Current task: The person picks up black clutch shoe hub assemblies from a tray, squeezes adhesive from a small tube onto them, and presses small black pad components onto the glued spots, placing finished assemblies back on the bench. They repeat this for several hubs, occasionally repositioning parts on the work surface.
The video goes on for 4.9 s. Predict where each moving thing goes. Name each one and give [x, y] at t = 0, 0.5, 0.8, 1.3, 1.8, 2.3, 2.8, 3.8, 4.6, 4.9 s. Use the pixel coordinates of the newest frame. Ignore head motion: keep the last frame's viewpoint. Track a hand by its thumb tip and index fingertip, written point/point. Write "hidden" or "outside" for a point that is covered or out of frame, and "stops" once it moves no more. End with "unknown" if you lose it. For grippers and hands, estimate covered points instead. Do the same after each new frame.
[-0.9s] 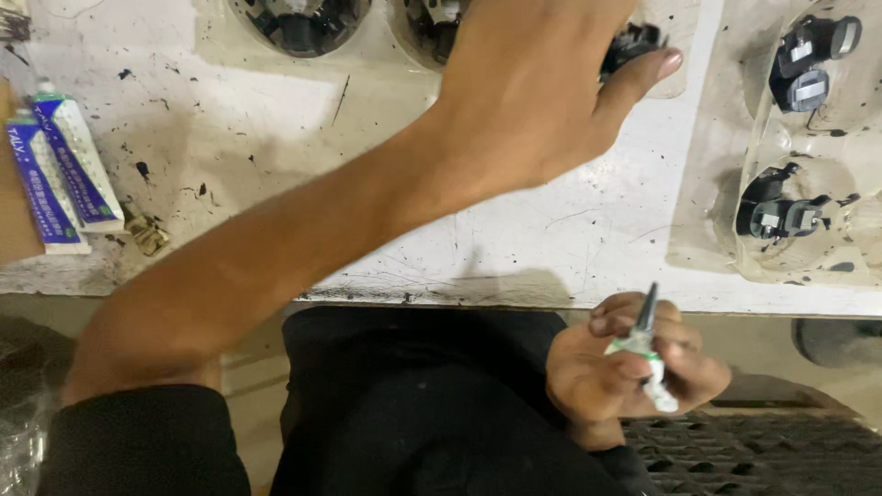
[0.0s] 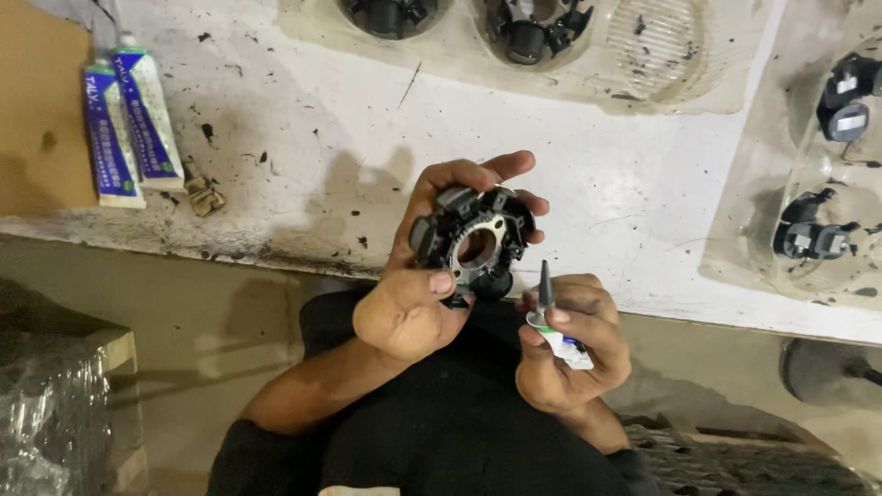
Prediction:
black ring-shaped hub assembly: [475, 245] [425, 281] [426, 290] [437, 286] [435, 278] [450, 271] [467, 273] [454, 262] [447, 271] [448, 272]
small crumpled adhesive tube with nozzle: [555, 333] [524, 364] [534, 370] [529, 372] [523, 374] [548, 379] [541, 375] [545, 389] [518, 376] [518, 370]
left hand: [446, 278]/[492, 184] [452, 322]/[479, 258] [458, 328]/[504, 276] [467, 320]/[514, 269] [462, 311]/[503, 258] [426, 250]/[482, 227] [444, 245]/[502, 223] [423, 242]/[469, 215] [418, 265]/[455, 224] [421, 268]/[454, 225]
right hand: [524, 327]/[554, 313] [514, 348]/[519, 337] [530, 361]/[523, 345] [529, 360]/[525, 347] [514, 359]/[520, 352] [535, 369]/[562, 361] [521, 362]/[552, 356] [538, 385]/[556, 367] [500, 364]/[526, 353] [502, 356]/[524, 349]

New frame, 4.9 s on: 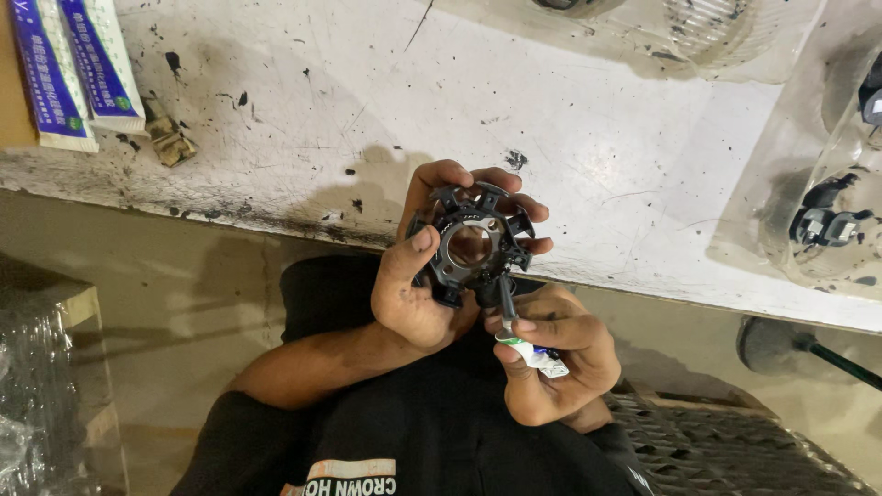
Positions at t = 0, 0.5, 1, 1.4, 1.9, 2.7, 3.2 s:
black ring-shaped hub assembly: [470, 245] [470, 246] [485, 232] [619, 96] outside outside outside
small crumpled adhesive tube with nozzle: [522, 347] [523, 344] [551, 349] [624, 274] [609, 255] [598, 252] [590, 253]
left hand: [430, 237]/[467, 190] [432, 244]/[462, 193] [442, 206]/[478, 167] [611, 17]/[638, 13] outside [740, 31]/outside [497, 129]/[524, 68]
right hand: [505, 331]/[530, 326] [507, 327]/[529, 321] [537, 334]/[558, 319] [612, 267]/[634, 262] [593, 243]/[612, 242] [581, 239]/[604, 240] [575, 237]/[601, 240]

